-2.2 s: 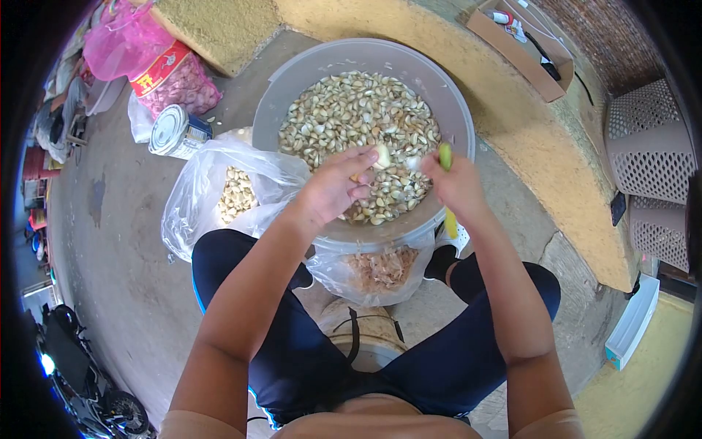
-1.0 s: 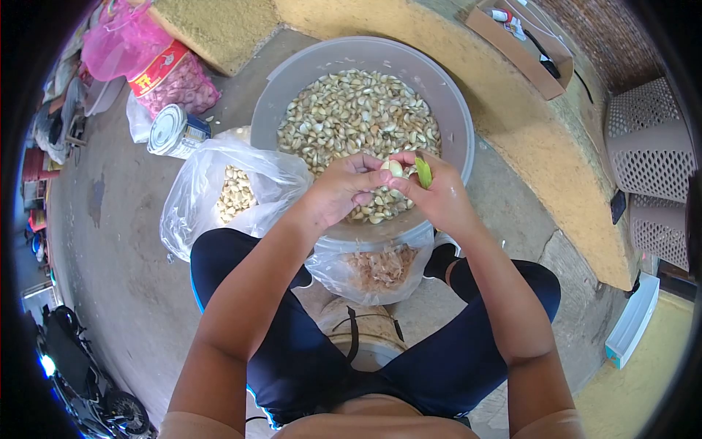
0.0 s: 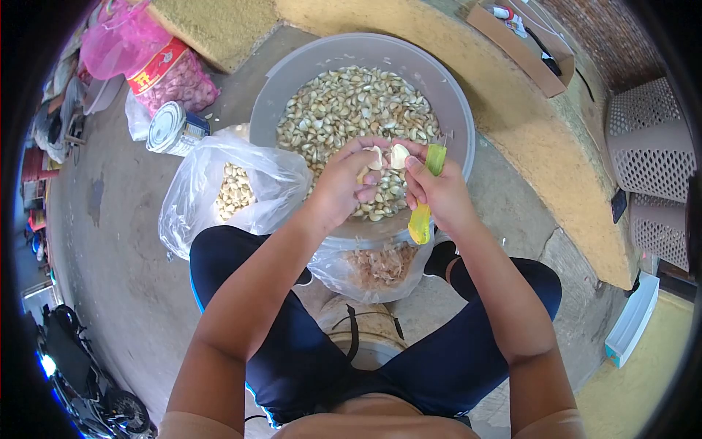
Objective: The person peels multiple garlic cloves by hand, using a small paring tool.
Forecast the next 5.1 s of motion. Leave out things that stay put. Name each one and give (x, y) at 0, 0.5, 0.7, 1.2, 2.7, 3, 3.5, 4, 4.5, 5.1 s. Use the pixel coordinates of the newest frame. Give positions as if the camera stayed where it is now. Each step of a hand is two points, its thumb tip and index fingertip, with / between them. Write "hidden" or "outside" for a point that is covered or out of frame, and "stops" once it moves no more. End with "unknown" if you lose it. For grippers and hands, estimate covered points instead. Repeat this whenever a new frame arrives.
yellow-green utility knife: (428, 193) (432, 201) (417, 183) (408, 196) (410, 198) (413, 190) (415, 185) (412, 170) (427, 179) (397, 250)
pale garlic clove: (375, 158) (362, 167) (342, 170) hidden hidden hidden hidden hidden hidden hidden
left hand: (378, 153)/(384, 146) (361, 157)/(371, 161) (334, 176)/(332, 180) (262, 166)/(254, 158) (373, 154)/(383, 144) (378, 158)/(386, 155) (379, 159)/(388, 154) (373, 156)/(380, 149) (377, 159)/(380, 147) (374, 163)/(370, 150)
right hand: (408, 160)/(396, 147) (404, 176)/(404, 179) (405, 188)/(413, 187) (405, 207)/(410, 203) (381, 167)/(377, 166) (382, 166)/(387, 167) (386, 163)/(387, 165) (389, 159)/(391, 159) (407, 145)/(401, 151) (405, 260)/(408, 254)

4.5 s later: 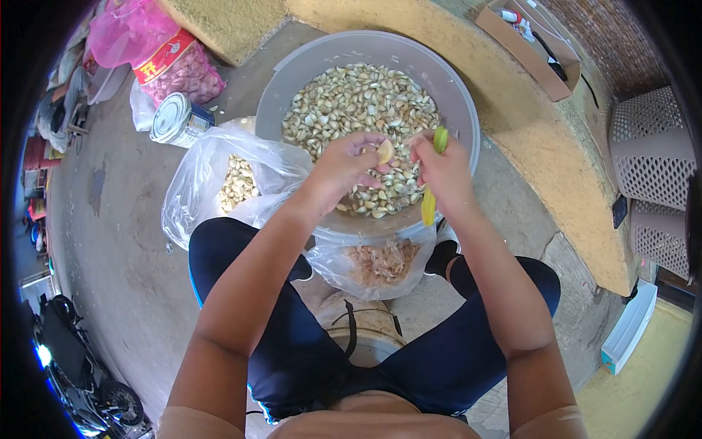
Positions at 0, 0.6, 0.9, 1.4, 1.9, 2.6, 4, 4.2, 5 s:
yellow-green utility knife: (434, 176) (401, 247) (414, 206) (430, 195) (430, 199) (431, 197) (434, 202) (443, 194) (441, 170)
garlic clove with tan skin: (385, 151) (382, 155) (387, 156) (397, 162) (397, 166) (396, 166) (394, 194) (401, 172) (395, 158)
left hand: (386, 154)/(388, 143) (383, 158)/(378, 145) (387, 160)/(386, 147) (393, 169)/(392, 158) (382, 162)/(383, 158) (386, 165)/(388, 161) (386, 166)/(386, 167) (388, 165)/(390, 164) (393, 158)/(396, 155)
right hand: (416, 141)/(409, 147) (408, 257)/(411, 251) (408, 218)/(413, 215) (399, 173)/(400, 164) (405, 170)/(398, 167) (405, 167)/(398, 168) (402, 183)/(389, 182) (410, 170)/(401, 170) (409, 166)/(408, 154)

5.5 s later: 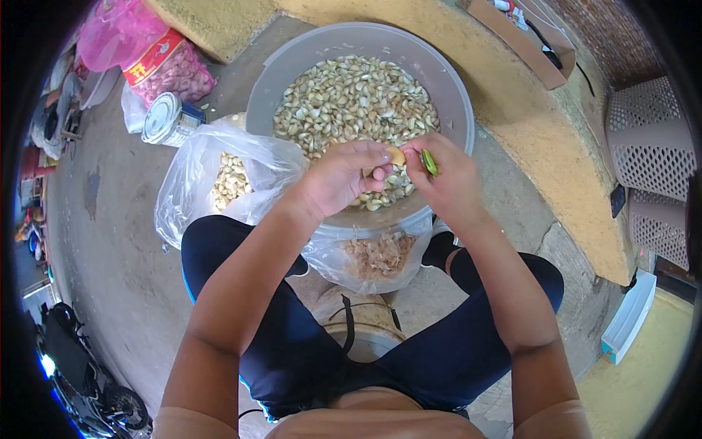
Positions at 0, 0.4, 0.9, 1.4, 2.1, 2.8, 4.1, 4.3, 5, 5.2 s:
yellow-green utility knife: (430, 164) (431, 161) (423, 165) (433, 177) (421, 165) (422, 160) (402, 150) (407, 140) (377, 129) (379, 127)
garlic clove with tan skin: (395, 156) (389, 148) (389, 154) (379, 133) (385, 139) (384, 138) (373, 145) (371, 146) hidden hidden
left hand: (385, 151)/(394, 153) (384, 147)/(384, 146) (391, 157)/(385, 153) (374, 134)/(377, 131) (378, 136)/(383, 134) (376, 139)/(381, 136) (363, 157)/(378, 156) (364, 143)/(379, 145) (340, 138)/(360, 133) (345, 130)/(362, 131)
right hand: (409, 155)/(409, 147) (408, 158)/(411, 148) (404, 164)/(412, 155) (407, 159)/(413, 152) (399, 170)/(405, 137) (397, 157)/(402, 140) (376, 148)/(402, 96) (393, 142)/(398, 94) (360, 161)/(364, 111) (363, 136)/(372, 96)

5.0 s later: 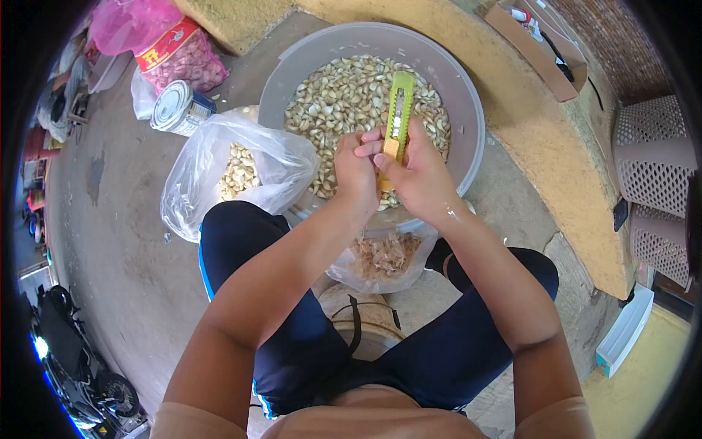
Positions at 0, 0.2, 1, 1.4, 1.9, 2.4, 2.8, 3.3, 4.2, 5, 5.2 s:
yellow-green utility knife: (396, 130) (399, 127) (437, 121) (453, 121) (452, 126) (455, 133) (450, 145) (445, 151) (448, 144) (465, 134) (465, 137)
garlic clove with tan skin: hidden hidden (407, 91) (419, 88) (419, 97) (410, 102) (411, 116) (408, 119) (412, 122) (426, 139) (426, 142)
left hand: (357, 136)/(378, 132) (363, 129)/(380, 130) (404, 88)/(400, 86) (413, 87)/(410, 84) (410, 93)/(411, 94) (403, 96)/(410, 100) (405, 105)/(410, 107) (404, 104)/(411, 110) (408, 108)/(414, 111) (427, 129)/(425, 133) (430, 131)/(423, 137)
right hand: (379, 160)/(386, 110) (385, 135)/(395, 97) (424, 131)/(421, 92) (437, 129)/(437, 89) (438, 127)/(438, 100) (441, 143)/(436, 103) (431, 158)/(427, 109) (430, 167)/(421, 116) (430, 156)/(425, 115) (434, 145)/(437, 129) (439, 144)/(445, 138)

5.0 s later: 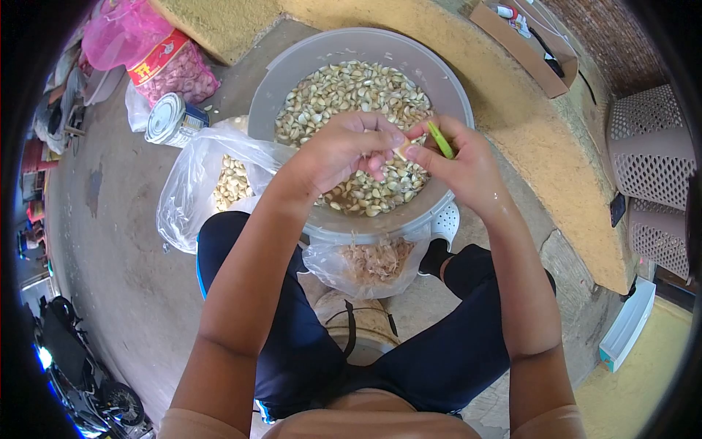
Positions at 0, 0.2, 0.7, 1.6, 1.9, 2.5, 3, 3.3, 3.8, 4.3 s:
yellow-green utility knife: (441, 140) (441, 143) (445, 161) (437, 165) (433, 167) (435, 172) (439, 165) (441, 165) (437, 168) (433, 171)
garlic clove with tan skin: (401, 148) (402, 151) (414, 152) (403, 137) (398, 142) (407, 138) (411, 123) (414, 123) (412, 122) (407, 132)
left hand: (400, 138)/(401, 142) (404, 140)/(399, 146) (411, 149)/(407, 149) (392, 121)/(394, 128) (392, 119)/(391, 126) (404, 125)/(403, 129) (395, 120)/(394, 118) (400, 127)/(401, 118) (400, 132)/(396, 123) (386, 120)/(387, 119)
right hand: (409, 153)/(413, 136) (414, 152)/(422, 145) (417, 132)/(419, 134) (407, 137)/(405, 133) (402, 143)/(402, 137) (411, 133)/(410, 137) (407, 135)/(406, 137) (413, 134)/(409, 129) (414, 133)/(416, 138) (409, 142)/(399, 135)

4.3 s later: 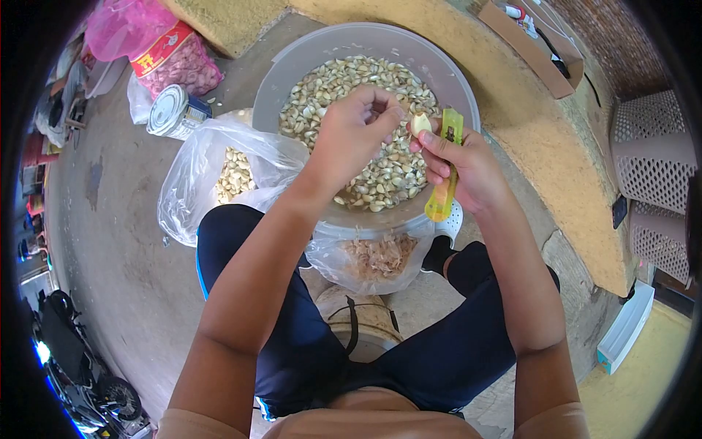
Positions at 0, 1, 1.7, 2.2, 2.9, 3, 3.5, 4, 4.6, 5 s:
yellow-green utility knife: (445, 165) (440, 168) (444, 163) (448, 170) (447, 177) (450, 176) (449, 175) (454, 166) (451, 143) (437, 150)
garlic clove with tan skin: (420, 125) (416, 127) (415, 135) (422, 140) (427, 146) (430, 143) (430, 140) (428, 141) (423, 136) (418, 139)
left hand: (399, 113)/(399, 111) (405, 124)/(402, 121) (404, 113)/(404, 112) (413, 148)/(426, 130) (414, 145)/(413, 139) (411, 139)/(409, 136) (418, 148)/(412, 140) (396, 138)/(394, 130) (418, 135)/(411, 132) (412, 137)/(412, 133)
right hand: (423, 135)/(412, 128) (422, 136)/(412, 125) (413, 142)/(409, 134) (432, 134)/(420, 146) (434, 136)/(421, 151) (444, 131)/(426, 148) (438, 132)/(426, 143) (432, 142)/(424, 136) (421, 150)/(428, 138) (420, 154)/(427, 139)

